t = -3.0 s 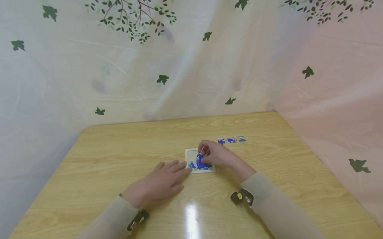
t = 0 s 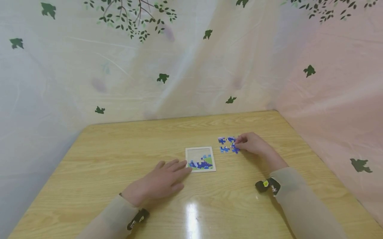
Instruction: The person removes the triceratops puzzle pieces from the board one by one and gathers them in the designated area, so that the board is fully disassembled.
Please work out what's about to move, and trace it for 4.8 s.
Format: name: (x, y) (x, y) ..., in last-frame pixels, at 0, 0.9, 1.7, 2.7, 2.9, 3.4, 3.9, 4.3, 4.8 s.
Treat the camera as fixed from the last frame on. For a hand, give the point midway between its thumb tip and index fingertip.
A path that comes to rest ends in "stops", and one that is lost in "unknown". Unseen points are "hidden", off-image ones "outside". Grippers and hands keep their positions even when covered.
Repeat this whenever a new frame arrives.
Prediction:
light blue and green puzzle piece: (207, 158) (207, 158) (207, 158) (207, 157) (207, 157) (207, 157) (207, 152) (220, 142) (239, 139)
right hand: (236, 145) (233, 139) (206, 149) (206, 158) (206, 158) (207, 157) (208, 150) (221, 140) (239, 138)

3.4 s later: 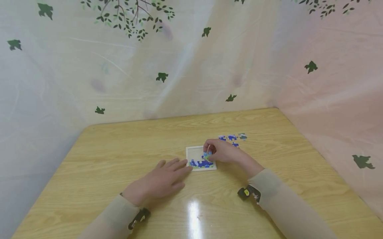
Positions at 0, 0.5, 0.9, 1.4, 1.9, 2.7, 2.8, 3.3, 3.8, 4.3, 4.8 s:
light blue and green puzzle piece: (207, 156) (207, 151) (220, 141) (240, 138) (245, 143) stops
right hand: (207, 156) (208, 149) (221, 139) (239, 137) (247, 141) (246, 143) (246, 144) (246, 143) (230, 137) (198, 148) (191, 155)

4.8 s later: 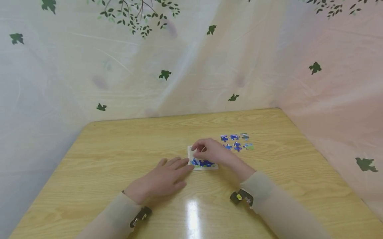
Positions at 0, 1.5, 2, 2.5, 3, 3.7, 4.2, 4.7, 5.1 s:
green puzzle piece with blue patch: (194, 163) (195, 163) (195, 162) (195, 159) (209, 148) (227, 151) (229, 156) stops
right hand: (193, 154) (197, 162) (196, 160) (197, 155) (211, 145) (229, 147) (230, 152) stops

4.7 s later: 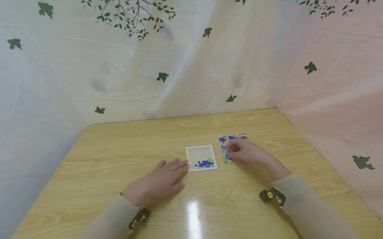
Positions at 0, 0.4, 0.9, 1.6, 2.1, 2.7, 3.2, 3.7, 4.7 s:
right hand: (228, 154) (228, 155) (228, 156) (227, 151) (214, 148) (200, 158) (201, 163) stops

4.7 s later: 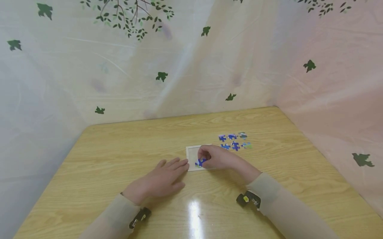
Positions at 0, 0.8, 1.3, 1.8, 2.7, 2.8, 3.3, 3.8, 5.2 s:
blue puzzle piece with pale edge: (200, 162) (209, 152) (228, 147) (238, 154) (239, 156) stops
right hand: (202, 163) (211, 149) (230, 146) (239, 152) (240, 155) (240, 155) (240, 155) (236, 147) (209, 161)

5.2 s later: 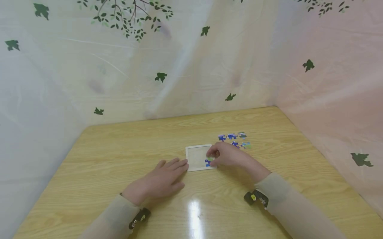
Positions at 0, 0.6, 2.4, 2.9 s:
blue and green corner puzzle piece: (208, 162) (209, 161) (249, 148) (252, 154)
right hand: (209, 162) (210, 161) (247, 144) (251, 150)

